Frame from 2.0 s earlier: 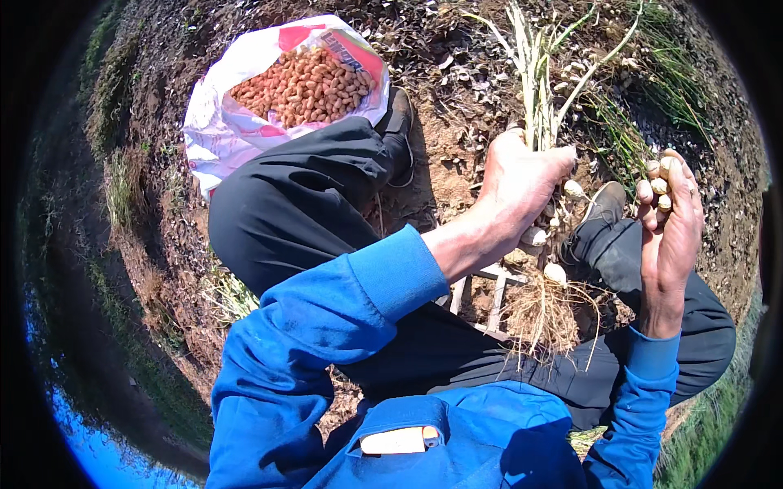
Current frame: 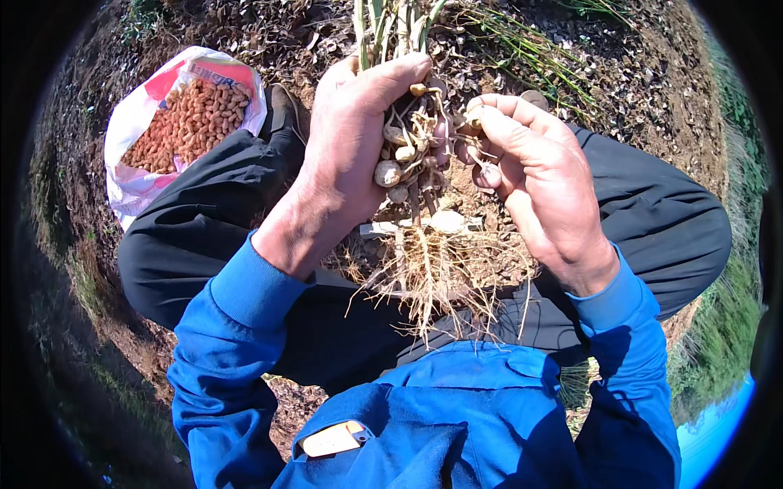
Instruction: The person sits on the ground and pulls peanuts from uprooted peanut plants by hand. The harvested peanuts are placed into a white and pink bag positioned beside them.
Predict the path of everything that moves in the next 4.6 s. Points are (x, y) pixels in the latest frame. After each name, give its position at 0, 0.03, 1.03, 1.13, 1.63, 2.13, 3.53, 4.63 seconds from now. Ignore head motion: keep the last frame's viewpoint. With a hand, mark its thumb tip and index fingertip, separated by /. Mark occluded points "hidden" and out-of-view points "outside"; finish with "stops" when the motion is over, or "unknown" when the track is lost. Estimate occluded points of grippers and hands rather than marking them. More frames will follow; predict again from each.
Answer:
peanut plant with bushy roots: (410, 134) (412, 137) (369, 154) (368, 149) (363, 146) (358, 150) (406, 129) (404, 130)
handful of peanut pods: hidden hidden hidden hidden hidden hidden (454, 198) (488, 181)
left hand: (415, 60)/(425, 86) (421, 61)/(428, 89) (352, 50)/(392, 77) (357, 48)/(400, 84) (356, 46)/(391, 82) (382, 59)/(392, 101) (424, 96)/(435, 103) (410, 71)/(435, 91)
right hand: (491, 108)/(471, 106) (493, 108)/(473, 107) (439, 179)/(423, 150) (426, 189)/(409, 146) (437, 179)/(431, 159) (444, 199)/(468, 241) (429, 203)/(421, 139) (487, 139)/(461, 140)

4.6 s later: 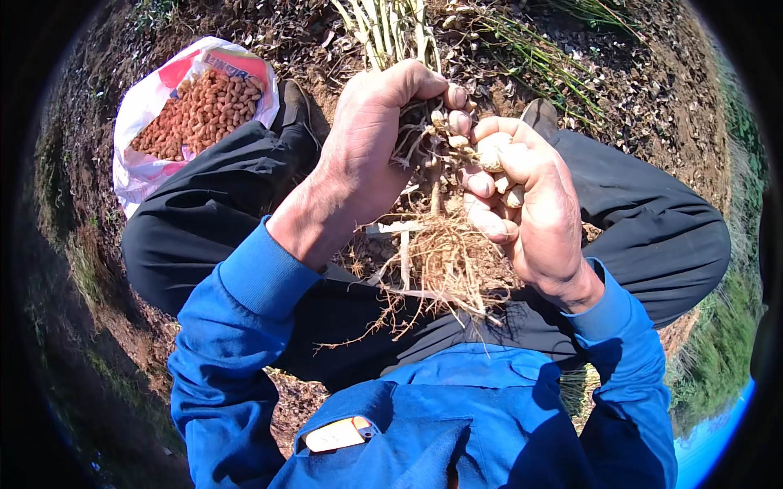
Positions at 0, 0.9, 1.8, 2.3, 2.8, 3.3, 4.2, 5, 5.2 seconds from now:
peanut plant with bushy roots: (422, 128) (241, 279) (265, 355) hidden hidden hidden hidden hidden hidden
leafy peanut plant with thin root: (536, 55) (536, 55) (536, 55) (511, 18) outside (435, 38) outside hidden hidden
handful of peanut pods: (503, 181) (542, 88) hidden hidden hidden hidden hidden hidden hidden
left hand: (433, 71)/(456, 92) (269, 334)/(247, 257) (285, 377)/(275, 390) (257, 230)/(247, 178) (398, 210)/(411, 158) (393, 220)/(403, 169) (411, 69)/(416, 14) (410, 28)/(428, 37) (428, 55)/(445, 61)
right hand: (505, 140)/(478, 140) (552, 59)/(540, 67) (458, 54)/(456, 54) (499, 37)/(506, 14) (480, 43)/(479, 29) (474, 61)/(476, 51) (486, 36)/(477, 15) (569, 4)/outside (496, 106)/(494, 85)

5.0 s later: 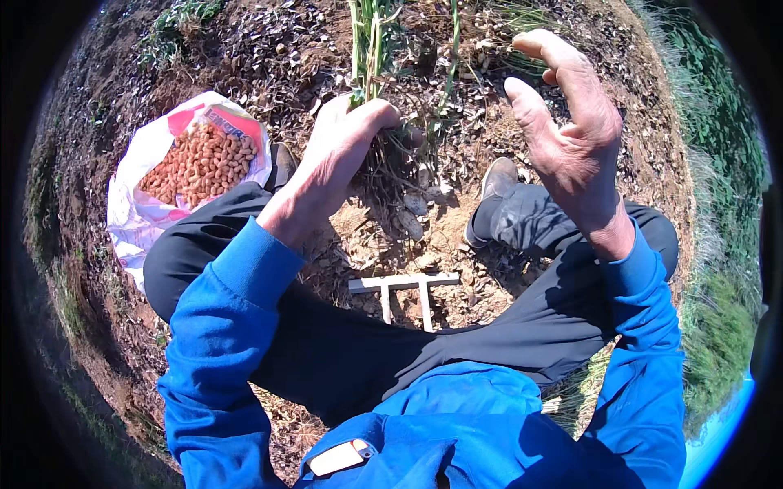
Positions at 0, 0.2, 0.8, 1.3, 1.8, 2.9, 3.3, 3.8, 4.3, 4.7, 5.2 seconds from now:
leafy peanut plant with thin root: (377, 122) (393, 128) (408, 145) (400, 145) (416, 153) (398, 156) (418, 164) (401, 171) (387, 162) (384, 171) (378, 164)
handful of peanut pods: hidden hidden hidden hidden hidden (456, 210) (467, 192) (482, 197) (471, 205) (462, 211) (451, 219)
left hand: (394, 115)/(406, 119) (406, 135)/(418, 138) (430, 153)/(434, 160) (404, 119)/(413, 129) (429, 133)/(423, 151) (420, 124)/(410, 140) (436, 125)/(428, 157) (392, 114)/(392, 147) (376, 102)/(409, 118) (395, 115)/(404, 140) (382, 111)/(386, 132)
right hand: (505, 91)/(501, 50) (458, 171)/(456, 154) (443, 169)/(429, 166) (459, 170)/(442, 171) (460, 145)/(450, 153) (446, 176)/(448, 196) (467, 161)/(454, 170) (483, 155)/(471, 185) (429, 216)/(415, 211) (444, 214)/(440, 204) (437, 227)/(422, 211)

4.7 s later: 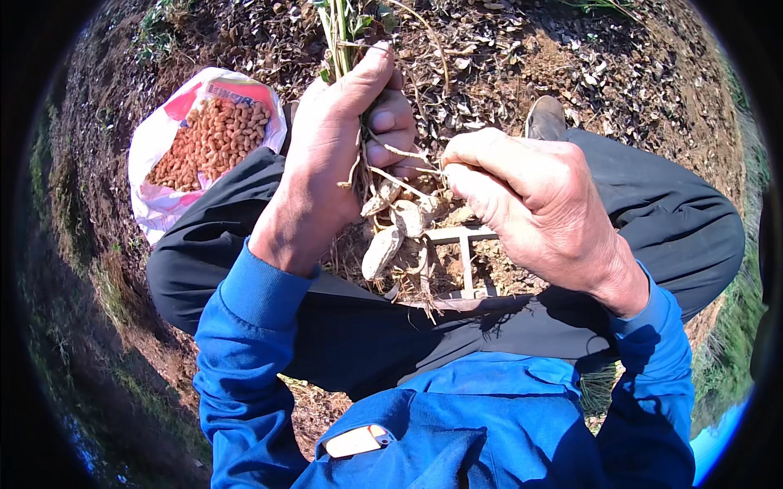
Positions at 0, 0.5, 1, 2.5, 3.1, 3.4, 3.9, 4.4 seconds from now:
leafy peanut plant with thin root: (362, 128) (356, 119) (378, 127) (377, 133) (367, 128) (377, 128) (364, 128) (386, 128)
handful of peanut pods: (492, 172) (476, 183) (473, 202) (489, 173) (472, 225) (464, 193) (483, 221) (531, 102)
left hand: (385, 49)/(402, 80) (370, 47)/(379, 72) (399, 66)/(402, 94) (382, 64)/(392, 89) (367, 47)/(373, 77) (374, 58)/(376, 85) (343, 46)/(345, 83) (397, 103)/(407, 123)
right hand: (466, 178)/(460, 162) (456, 196)/(438, 172) (431, 217)/(431, 175) (452, 184)/(449, 160) (442, 190)/(442, 195) (427, 208)/(434, 207) (447, 244)/(452, 233) (524, 60)/(512, 67)

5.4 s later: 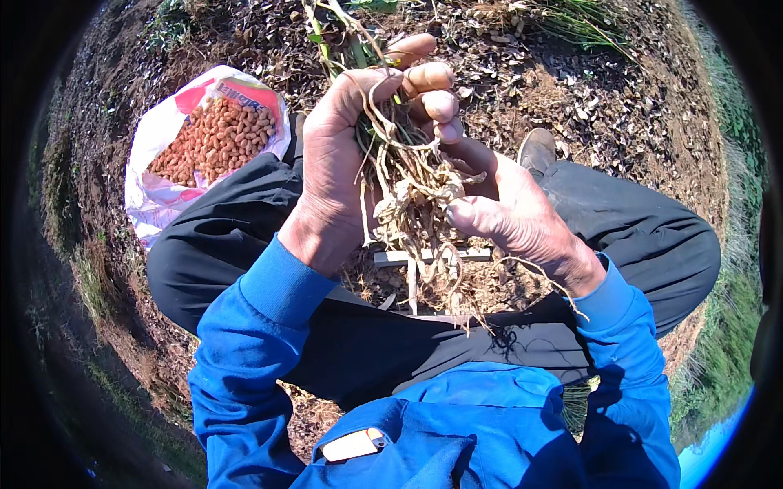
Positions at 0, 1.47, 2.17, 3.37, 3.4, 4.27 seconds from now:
leafy peanut plant with thin root: (382, 128) (408, 148) (417, 158) (401, 174) (402, 173) (376, 170)
handful of peanut pods: hidden hidden (479, 176) hidden hidden (521, 190)
left hand: (381, 70)/(432, 44) (441, 114)/(437, 119) (441, 108)/(443, 128) (429, 117)/(406, 169) (430, 120)/(410, 171) (407, 113)/(395, 147)
right hand: (458, 198)/(431, 136) (471, 203)/(459, 161) (478, 157)/(471, 166) (481, 171)/(454, 172) (476, 176)/(451, 175) (521, 194)/(520, 179)

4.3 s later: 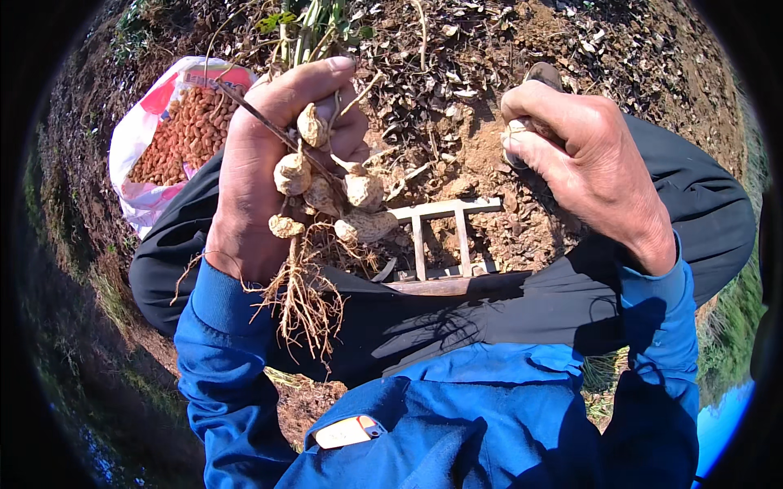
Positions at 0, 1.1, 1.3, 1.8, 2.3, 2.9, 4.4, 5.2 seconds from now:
leafy peanut plant with thin root: (306, 141) (373, 145) (374, 141) (380, 142) (357, 132) (378, 143) (362, 140) (381, 144)
handful of peanut pods: (516, 137) hidden hidden hidden (533, 118) (468, 169) (521, 142) (482, 151)
left hand: (333, 62)/(324, 107) (407, 100)/(420, 113) (409, 96)/(421, 110) (416, 108)/(420, 119) (385, 80)/(387, 107) (396, 103)/(400, 113) (390, 69)/(395, 98) (412, 75)/(416, 113)
right hand: (517, 142)/(513, 122) (446, 166)/(404, 127) (438, 174)/(410, 133) (438, 171)/(430, 144) (474, 116)/(468, 106) (433, 190)/(422, 138) (541, 124)/(489, 120) (434, 161)/(427, 150)

